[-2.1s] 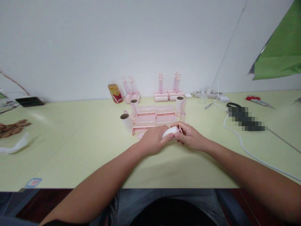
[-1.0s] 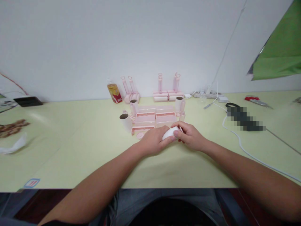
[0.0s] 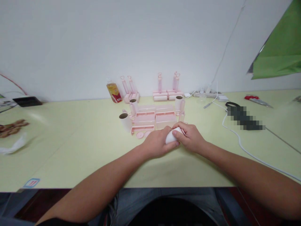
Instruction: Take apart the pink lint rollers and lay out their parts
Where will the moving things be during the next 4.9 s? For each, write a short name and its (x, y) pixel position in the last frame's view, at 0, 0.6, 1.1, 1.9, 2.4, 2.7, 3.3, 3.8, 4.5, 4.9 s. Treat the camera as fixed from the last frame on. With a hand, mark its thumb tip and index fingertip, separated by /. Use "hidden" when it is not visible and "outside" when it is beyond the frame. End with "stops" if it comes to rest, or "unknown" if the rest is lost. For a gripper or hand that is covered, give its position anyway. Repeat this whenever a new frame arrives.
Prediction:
white lint roll: (173, 135) (163, 123) (158, 121) (155, 121) (157, 122) (159, 124) (160, 125) (161, 125) (152, 119) (147, 116)
pink roller frame: (182, 131) (170, 125) (165, 125) (160, 123) (163, 125) (165, 127) (167, 128) (168, 129) (160, 120) (155, 117)
clear pink roller handle: (182, 118) (182, 118) (181, 119) (170, 126) (173, 126) (175, 129) (176, 129) (178, 129) (176, 120) (170, 115)
left hand: (180, 143)/(172, 134) (171, 129)/(166, 122) (167, 126)/(161, 118) (161, 122)/(160, 120) (164, 124)/(162, 120) (166, 126)/(163, 120) (168, 129)/(166, 121) (170, 130)/(167, 122) (162, 121)/(158, 119) (157, 117)/(154, 117)
right hand: (173, 132)/(173, 132) (190, 113)/(192, 110) (180, 119)/(181, 114) (173, 135)/(172, 128) (174, 132)/(172, 126) (174, 133)/(172, 129) (177, 128)/(175, 123) (183, 125)/(179, 121) (188, 114)/(187, 114) (183, 117)/(184, 120)

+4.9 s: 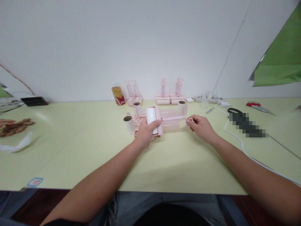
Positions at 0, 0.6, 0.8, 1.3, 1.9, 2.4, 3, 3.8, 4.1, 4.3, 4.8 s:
white lint roll: (151, 119) (153, 120) (153, 121) (155, 129) (156, 129) (156, 128) (145, 117) (166, 121) (171, 122) (171, 122) hidden
pink roller frame: (159, 121) (162, 121) (162, 122) (164, 130) (165, 130) (165, 129) (153, 116) (161, 115) (165, 116) (166, 116) (174, 122)
clear pink roller handle: (175, 119) (178, 121) (178, 121) (179, 130) (181, 131) (180, 130) (166, 112) (146, 113) (147, 112) (147, 112) (158, 115)
translucent pink roller cover: (171, 126) (171, 126) (171, 126) (171, 126) (171, 126) (171, 126) (171, 126) (186, 119) (186, 123) (186, 123) (182, 124)
left hand: (162, 121)/(158, 120) (163, 122)/(157, 121) (164, 125)/(160, 122) (157, 134)/(171, 125) (161, 134)/(171, 126) (162, 133)/(171, 126) (137, 107)/(158, 108) (166, 126)/(160, 111) (168, 127)/(164, 112) (168, 129)/(163, 112) (173, 136)/(172, 116)
right hand: (187, 122)/(187, 125) (191, 118)/(189, 118) (190, 119)/(185, 119) (189, 131)/(183, 129) (193, 124)/(189, 132) (188, 126)/(188, 133) (178, 131)/(174, 122) (184, 130)/(185, 115) (179, 134)/(182, 118) (178, 135)/(181, 118) (176, 136)/(178, 121)

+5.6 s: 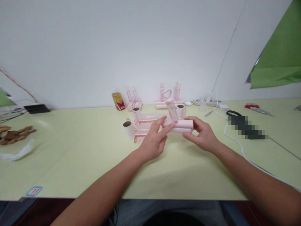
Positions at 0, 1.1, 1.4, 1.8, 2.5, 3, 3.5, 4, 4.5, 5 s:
pink roller frame: (176, 125) (201, 116) stops
clear pink roller handle: (171, 108) (204, 103) stops
translucent pink roller cover: (181, 127) (197, 118) stops
white lint roll: (129, 131) (129, 131) (129, 131) (129, 131) (128, 129) (170, 129) (179, 128) (178, 128) (176, 132) (176, 132)
round pink end cap: hidden hidden (151, 143) (151, 143) (151, 143) (151, 143) (154, 138) (157, 133) (160, 129) (160, 130)
left hand: (165, 137)/(174, 125) (165, 138)/(171, 135) (142, 120)/(145, 117) (127, 115)/(125, 117) (125, 124)/(122, 126) (160, 127)/(156, 129) (152, 145)/(150, 148) (158, 138)/(155, 139) (160, 127)/(159, 125) (162, 131)/(161, 124)
right hand: (185, 134)/(185, 120) (198, 121)/(208, 115) (204, 114)/(212, 110) (194, 121)/(197, 116) (190, 123)/(190, 121) (178, 142)/(175, 125) (183, 130)/(181, 125) (183, 131)/(181, 126) (181, 134)/(179, 129) (181, 133)/(179, 129)

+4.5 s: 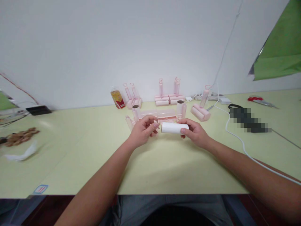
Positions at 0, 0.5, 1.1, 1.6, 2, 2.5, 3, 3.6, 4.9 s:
white lint roll: (175, 128) (175, 128) (175, 128) (174, 134) (175, 129) (178, 127) (180, 125) (175, 129) (174, 132)
round pink end cap: (159, 126) (159, 127) (161, 127) (164, 127) (166, 121) (171, 118) (181, 112) hidden hidden
round pink end cap: (143, 141) (143, 141) (143, 141) (143, 141) (143, 141) (143, 141) (155, 141) (158, 130) (162, 127)
left hand: (158, 124)/(158, 122) (161, 128)/(160, 121) (162, 131)/(164, 122) (163, 131)/(165, 123) (164, 132)/(157, 114) (147, 133)/(144, 136) (152, 147)/(151, 149) (163, 135)/(163, 128) (165, 134)/(159, 134)
right hand: (180, 130)/(178, 125) (180, 130)/(178, 125) (180, 130)/(178, 124) (178, 139)/(174, 129) (179, 134)/(176, 124) (180, 131)/(178, 120) (181, 129)/(183, 113) (182, 125)/(187, 124) (181, 135)/(187, 132)

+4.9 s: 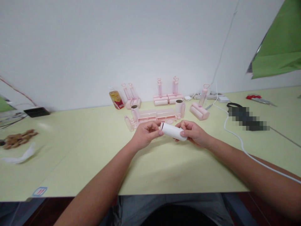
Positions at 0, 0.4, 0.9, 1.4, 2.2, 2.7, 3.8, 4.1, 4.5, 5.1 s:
white lint roll: (174, 132) (172, 134) (172, 134) (176, 127) (178, 139) (178, 139) (168, 138) (167, 136) (171, 142) (175, 145)
round pink end cap: (161, 127) (159, 131) (160, 131) (164, 121) (167, 132) (169, 130) hidden hidden hidden hidden
pink roller frame: (151, 133) (151, 133) (151, 133) (151, 133) (151, 133) (153, 145) (163, 151) (161, 149) (163, 129) (170, 133)
left hand: (164, 133)/(158, 134) (162, 139)/(161, 136) (162, 138)/(159, 132) (164, 131)/(152, 109) (151, 131)/(156, 126) (152, 142)/(150, 144) (160, 126)/(165, 126) (157, 123)/(162, 122) (165, 127)/(164, 124) (170, 139)/(165, 124)
right hand: (180, 134)/(186, 131) (179, 138)/(185, 133) (179, 136)/(185, 131) (182, 129)/(186, 126) (178, 143)/(169, 125) (178, 141)/(171, 124) (171, 134)/(174, 128) (167, 152)/(172, 120) (178, 125)/(174, 128) (178, 141)/(165, 141)

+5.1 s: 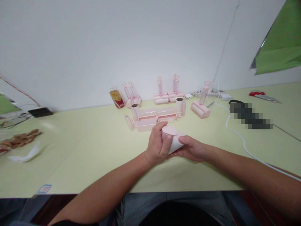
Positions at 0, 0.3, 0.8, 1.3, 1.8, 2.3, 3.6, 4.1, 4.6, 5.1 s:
white lint roll: (175, 144) (177, 140) (178, 137) (179, 135) (180, 137) (181, 137) (176, 134) stops
pink roller frame: (169, 132) (166, 137) (167, 135) (169, 136) (168, 137) (170, 137) (165, 131) (166, 131) (164, 131) (170, 138)
left hand: (170, 138)/(165, 123) (174, 143)/(173, 134) (173, 137)/(170, 138) (178, 140)/(173, 137) (179, 140)/(171, 138) (179, 139)/(171, 137) (174, 137)/(172, 126) (174, 137)/(173, 125) (171, 135)/(169, 125) (164, 129)/(163, 126)
right hand: (178, 139)/(165, 139) (172, 149)/(164, 133) (172, 142)/(171, 130) (173, 139)/(177, 138) (173, 137)/(180, 140) (174, 135)/(182, 140) (173, 142)/(173, 133) (174, 142)/(173, 132) (177, 139)/(173, 129) (177, 138)/(175, 129)

